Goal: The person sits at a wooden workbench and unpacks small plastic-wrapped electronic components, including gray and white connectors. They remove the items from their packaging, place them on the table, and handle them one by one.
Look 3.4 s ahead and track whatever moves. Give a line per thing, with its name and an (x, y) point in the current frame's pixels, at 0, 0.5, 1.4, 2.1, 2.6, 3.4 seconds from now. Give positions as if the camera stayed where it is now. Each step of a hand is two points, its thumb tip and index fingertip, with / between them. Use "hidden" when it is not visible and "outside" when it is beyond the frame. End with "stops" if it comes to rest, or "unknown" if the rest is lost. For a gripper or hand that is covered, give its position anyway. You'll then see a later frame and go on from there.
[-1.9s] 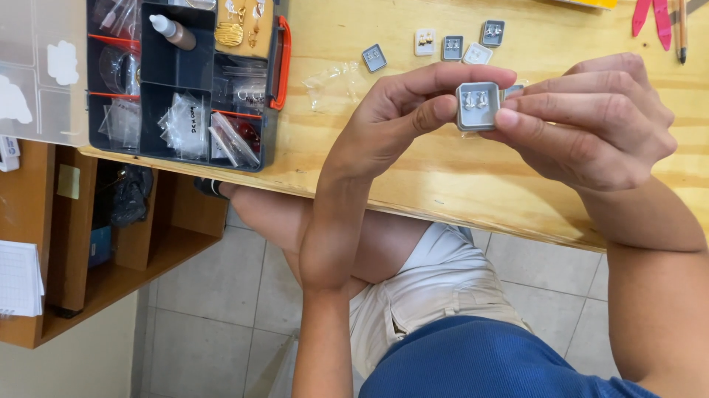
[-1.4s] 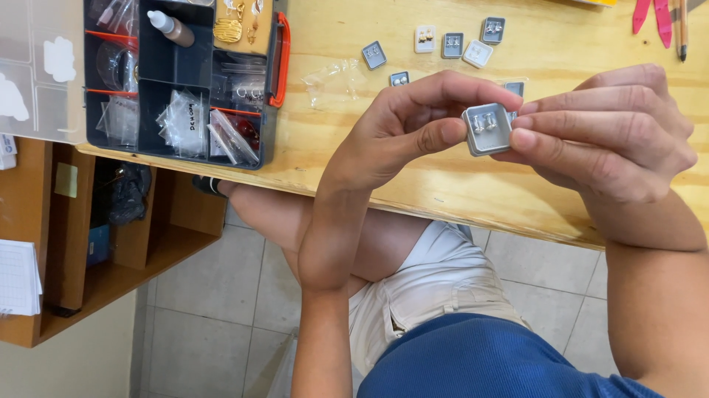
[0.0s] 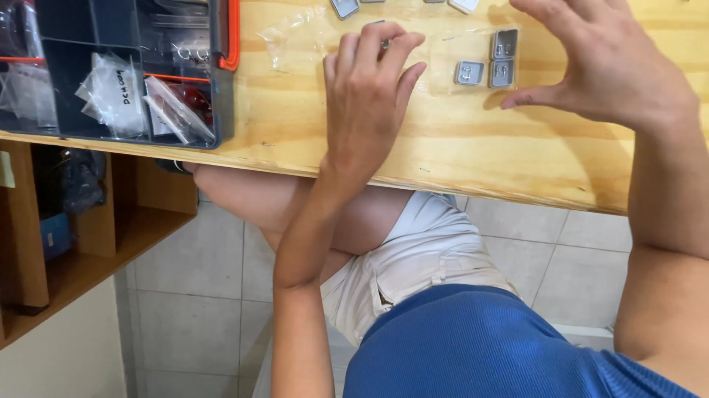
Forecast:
small gray earring box: (469, 73) (469, 73) (402, 33) (409, 64) (432, 92) (438, 104)
small gray earring box: (505, 44) (496, 43) (523, 18) (510, 43) (510, 43) hidden
small gray earring box: (502, 73) (492, 72) (517, 49) hidden hidden hidden
clear plastic bag: (474, 53) (466, 56) (495, 33) hidden hidden hidden
left hand: (421, 64)/(419, 40) (421, 74)/(423, 65) (401, 53)/(393, 16) (383, 86)/(398, 14) (396, 93)/(439, 46) (405, 95)/(442, 63)
right hand: (507, 106)/(522, 6) (477, 97)/(488, 28) (504, 81)/outside (437, 53)/(447, 56) (448, 86)/(473, 88) (443, 108)/(452, 66)

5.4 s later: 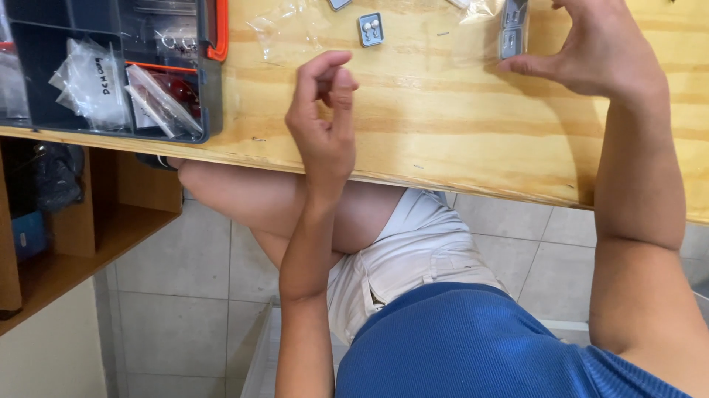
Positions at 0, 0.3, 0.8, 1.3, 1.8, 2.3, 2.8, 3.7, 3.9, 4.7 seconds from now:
small gray earring box: hidden (480, 36) (474, 43) (472, 40) (465, 45) (457, 48) (459, 42) (432, 38) (462, 42) (468, 107)
small gray earring box: hidden (473, 71) (463, 78) (461, 74) (456, 77) (451, 79) (448, 76) (530, 30) (539, 20) (539, 20)
clear plastic bag: hidden (467, 48) (480, 44) (473, 44) (453, 50) (452, 53) (453, 51) (514, 35) (548, 13) (548, 13)
left hand: (345, 74)/(351, 58) (415, 79)/(431, 67) (443, 62)/(449, 46) (454, 61)/(449, 45) (450, 61)/(447, 50) (442, 66)/(432, 57) (440, 68)/(431, 60) (416, 63)/(403, 51) (427, 62)/(418, 51) (428, 104)/(447, 54)

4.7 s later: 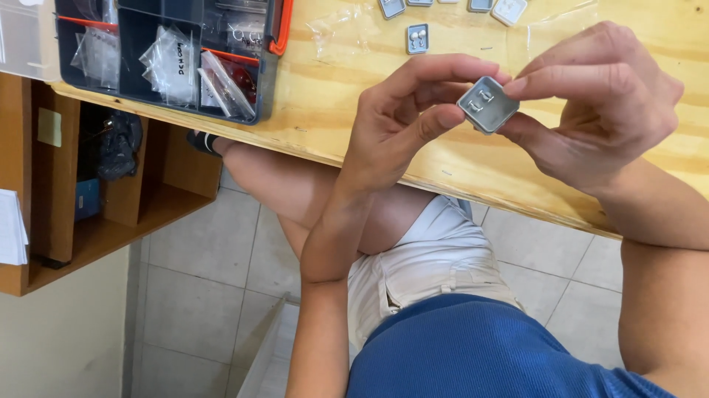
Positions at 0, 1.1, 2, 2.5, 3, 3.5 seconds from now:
small gray earring box: (487, 104) (502, 107) (383, 2) (464, 28) (458, 25) (455, 25)
clear plastic bag: (559, 27) (559, 27) (559, 27) (559, 27) (559, 27) (563, 51)
left hand: (459, 110)/(482, 68) (478, 102)/(513, 83) (363, 28)/outside (439, 50)/(447, 22) (398, 64)/(399, 38) (418, 69)/(427, 52)
right hand: (484, 103)/(524, 83) (492, 101)/(510, 88) (518, 41)/(534, 36) (453, 64)/(465, 54) (460, 39)/(470, 32) (571, 99)/(611, 46)

